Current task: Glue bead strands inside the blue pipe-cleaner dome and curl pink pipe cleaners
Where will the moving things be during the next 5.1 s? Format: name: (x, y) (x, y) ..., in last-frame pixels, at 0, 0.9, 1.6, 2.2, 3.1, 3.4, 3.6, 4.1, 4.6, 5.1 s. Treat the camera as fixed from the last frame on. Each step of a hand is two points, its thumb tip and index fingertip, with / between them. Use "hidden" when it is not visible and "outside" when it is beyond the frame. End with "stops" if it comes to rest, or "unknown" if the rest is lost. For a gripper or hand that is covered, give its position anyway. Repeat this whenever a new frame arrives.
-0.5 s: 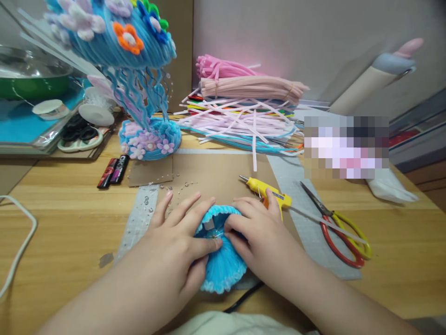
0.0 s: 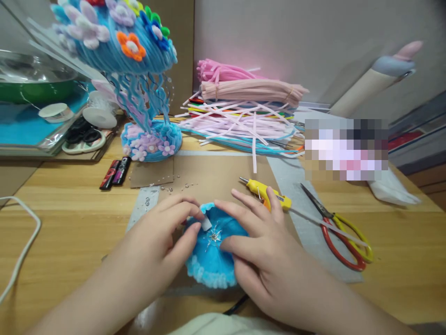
blue pipe-cleaner dome: (216, 246) (214, 255) (215, 256) (208, 250) (215, 241) stops
clear bead strand: hidden hidden hidden hidden hidden hidden hidden (181, 187) (232, 272) (239, 267)
left hand: (199, 223)/(207, 224) (200, 247)/(200, 256) (196, 229)/(203, 224) (104, 165)/(100, 167) (167, 174)/(169, 177) (176, 177)/(174, 171) (176, 173)/(174, 165) (176, 185)/(173, 188) (211, 269)/(233, 284) (220, 283)/(243, 277)
right hand: (235, 253)/(225, 263) (237, 262)/(218, 273) (230, 261)/(211, 260) (226, 250)/(215, 260) (262, 210)/(286, 227) (262, 205)/(283, 229) (259, 207)/(280, 227) unknown

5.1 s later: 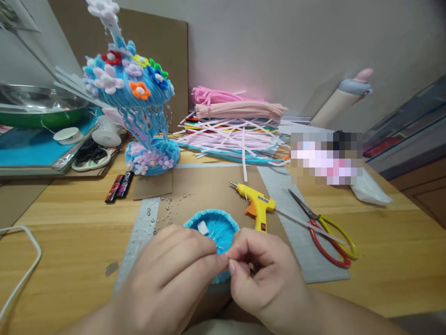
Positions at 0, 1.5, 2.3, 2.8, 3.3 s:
clear bead strand: (228, 260) hidden hidden (219, 276) (153, 287)
left hand: (212, 272)/(230, 265) (232, 321)/(250, 321) (231, 290)/(226, 296) (226, 267)/(221, 278) (124, 183)/(131, 206)
right hand: (231, 263)/(235, 272) (234, 308)/(238, 309) (231, 296)/(244, 307) (222, 293)/(231, 300) (238, 187)/(237, 196)

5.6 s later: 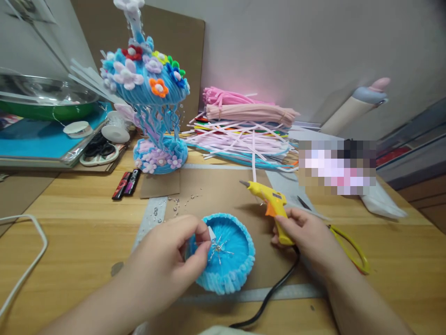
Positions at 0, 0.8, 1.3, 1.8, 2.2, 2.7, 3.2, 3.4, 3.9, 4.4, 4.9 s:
yellow hot glue gun: (272, 199) (271, 219) (275, 232) (276, 234) (275, 232) (275, 233) (276, 235) (276, 236) (278, 237) (277, 200) (259, 202)
clear bead strand: (210, 245) (209, 233) (207, 230) (209, 231) (209, 231) (209, 229) (209, 230) (209, 229) (210, 235) (214, 240) (220, 248)
left hand: (204, 244)/(206, 250) (206, 230)/(205, 242) (205, 225)/(202, 236) (208, 225)/(202, 236) (209, 224)/(204, 236) (207, 225)/(203, 235) (209, 222)/(205, 233) (209, 223)/(205, 235) (210, 230)/(204, 240) (207, 235)/(207, 244) (211, 246)/(213, 255)
right hand: (274, 214)/(275, 221) (267, 241)/(254, 241) (273, 254)/(260, 267) (270, 253)/(262, 274) (269, 252)/(265, 274) (272, 255)/(260, 261) unknown

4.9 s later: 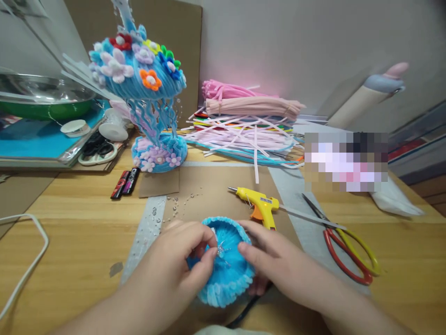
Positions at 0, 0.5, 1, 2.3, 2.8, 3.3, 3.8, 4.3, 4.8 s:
blue pipe-cleaner dome: (223, 262) (226, 248) (227, 251) (225, 257) (225, 257) (225, 257) (225, 259) (224, 259) (219, 248)
left hand: (209, 248)/(211, 258) (211, 244)/(214, 251) (215, 248)/(216, 258) (217, 250)/(213, 270) (218, 253)/(219, 262) (218, 251)/(218, 265) (218, 251)/(219, 264) (218, 250)/(218, 263) (197, 244)/(187, 240)
right hand: (239, 241)/(231, 234) (238, 242)/(235, 217) (238, 257)/(238, 216) (236, 264)/(236, 220) (237, 266)/(237, 221) (237, 267)/(232, 224) (236, 274)/(234, 226) (234, 271)/(231, 226) (240, 235)/(236, 215)

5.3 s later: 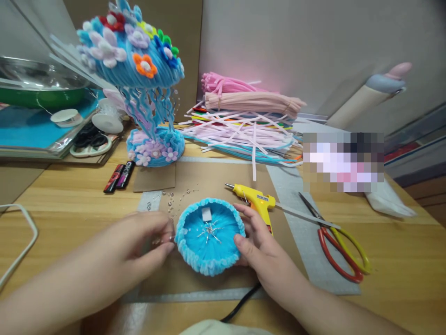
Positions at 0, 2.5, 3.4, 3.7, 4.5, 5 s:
blue pipe-cleaner dome: (210, 236) (206, 235) (218, 262) stops
right hand: (236, 230)/(233, 209) (263, 217)/(267, 223) (228, 253)/(225, 258) (231, 254)/(230, 263) (227, 251)/(224, 262) (226, 250)/(224, 260)

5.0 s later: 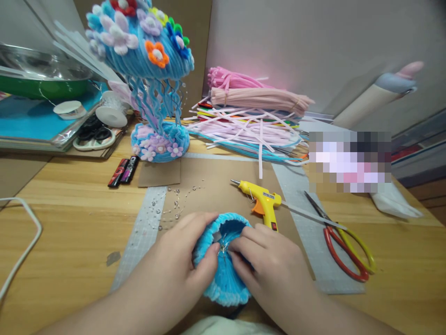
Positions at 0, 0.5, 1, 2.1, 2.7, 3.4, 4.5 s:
blue pipe-cleaner dome: (224, 259) (225, 259) (222, 248) stops
clear bead strand: hidden hidden hidden hidden (167, 197) (162, 203) (179, 206)
left hand: (212, 243)/(224, 220) (212, 244)/(226, 221) (194, 218)/(195, 197) (193, 189)/(191, 189) (155, 165)/(151, 172) (123, 163)/(120, 160) (195, 198)/(197, 181)
right hand: (234, 246)/(230, 256) (235, 249)/(232, 257) (259, 227)/(248, 215) (263, 211)/(278, 222) (269, 207)/(279, 221) (183, 183)/(169, 189) (171, 192)/(183, 193)

